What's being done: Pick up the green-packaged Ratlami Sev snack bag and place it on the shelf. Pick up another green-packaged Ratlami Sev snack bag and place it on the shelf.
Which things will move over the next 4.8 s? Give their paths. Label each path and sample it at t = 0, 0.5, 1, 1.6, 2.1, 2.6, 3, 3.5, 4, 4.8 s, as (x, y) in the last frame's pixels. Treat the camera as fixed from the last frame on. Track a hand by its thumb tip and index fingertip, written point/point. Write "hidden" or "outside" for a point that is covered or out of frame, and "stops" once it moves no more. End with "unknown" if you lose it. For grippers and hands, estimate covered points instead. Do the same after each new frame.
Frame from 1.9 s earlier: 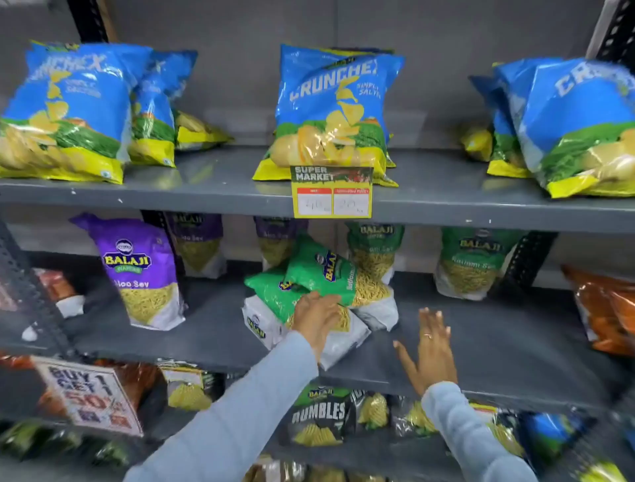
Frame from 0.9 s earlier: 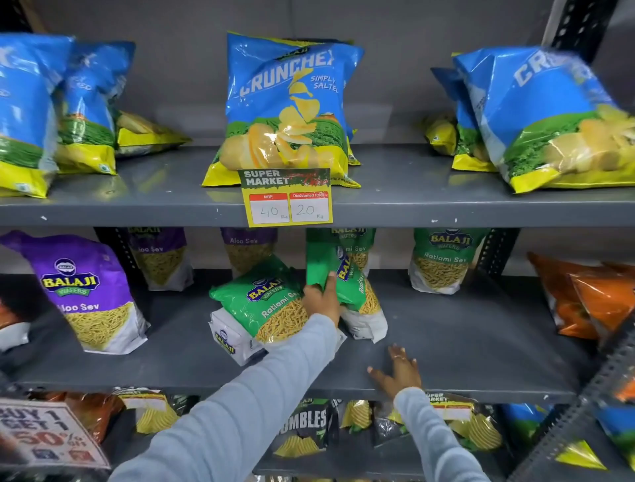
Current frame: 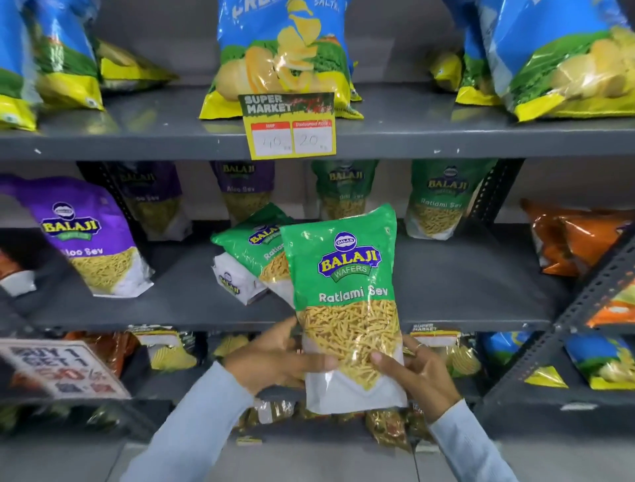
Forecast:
green Ratlami Sev bag: (347, 306) (313, 310) (420, 250) (479, 235) stops
green Ratlami Sev bag: (262, 248) (262, 248) (262, 248) (262, 248) (262, 248) (282, 255) (285, 261) (311, 283) (344, 264) (357, 232)
left hand: (338, 367)/(334, 326) (302, 405)/(301, 331) (394, 324)/(382, 277) (447, 296)/(440, 268) (410, 287)/(401, 256) (310, 281)/(267, 289) (312, 292)/(292, 291) (307, 360)/(295, 334) (332, 333)/(313, 303) (341, 287)/(321, 255)
right hand: (372, 367)/(370, 339) (340, 362)/(341, 334) (417, 317)/(428, 295) (472, 284)/(489, 270) (443, 306)/(455, 290) (343, 340)/(362, 315) (351, 299)/(356, 297) (323, 351)/(336, 327) (342, 339)/(379, 299) (364, 287)/(380, 258)

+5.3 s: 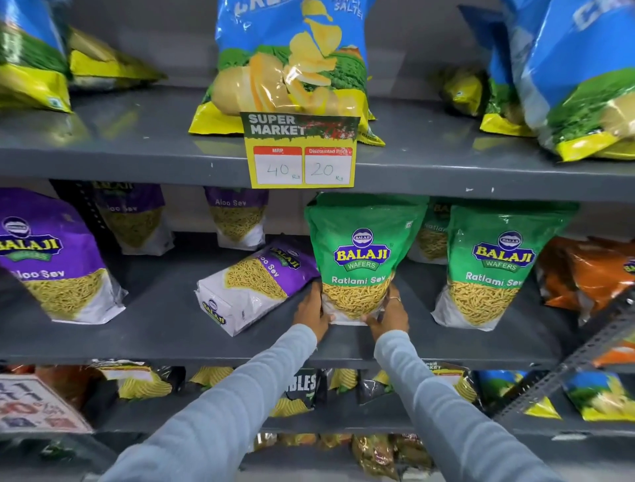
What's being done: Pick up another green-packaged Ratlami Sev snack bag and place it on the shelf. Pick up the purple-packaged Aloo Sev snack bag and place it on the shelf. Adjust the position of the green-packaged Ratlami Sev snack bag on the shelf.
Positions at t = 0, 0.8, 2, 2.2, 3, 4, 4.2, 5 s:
purple Aloo Sev bag: (256, 285) (256, 296) (226, 317) (228, 295) (210, 252) (207, 254) stops
left hand: (331, 318)/(320, 284) (244, 302)/(215, 291) (225, 419)/(211, 370) (219, 394)/(204, 351) (206, 315)/(190, 304) (199, 323)/(190, 303) (200, 333)/(170, 307) (334, 329)/(319, 309)
right hand: (365, 318)/(385, 285) (286, 339)/(309, 343) (279, 402)/(288, 348) (271, 382)/(283, 334) (242, 312)/(254, 286) (236, 321)/(251, 297) (261, 337)/(273, 318) (355, 324)/(376, 306)

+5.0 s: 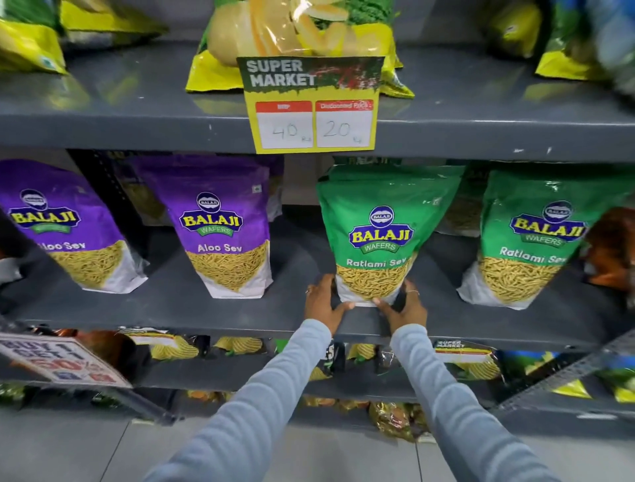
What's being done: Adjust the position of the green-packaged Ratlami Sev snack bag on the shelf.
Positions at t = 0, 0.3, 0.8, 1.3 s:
left hand: (352, 305)/(337, 284) (354, 305)/(338, 281) (433, 356)/(423, 318) (431, 357)/(423, 307)
right hand: (374, 300)/(397, 282) (373, 299)/(398, 278) (464, 289)/(551, 288) (470, 291)/(547, 282)

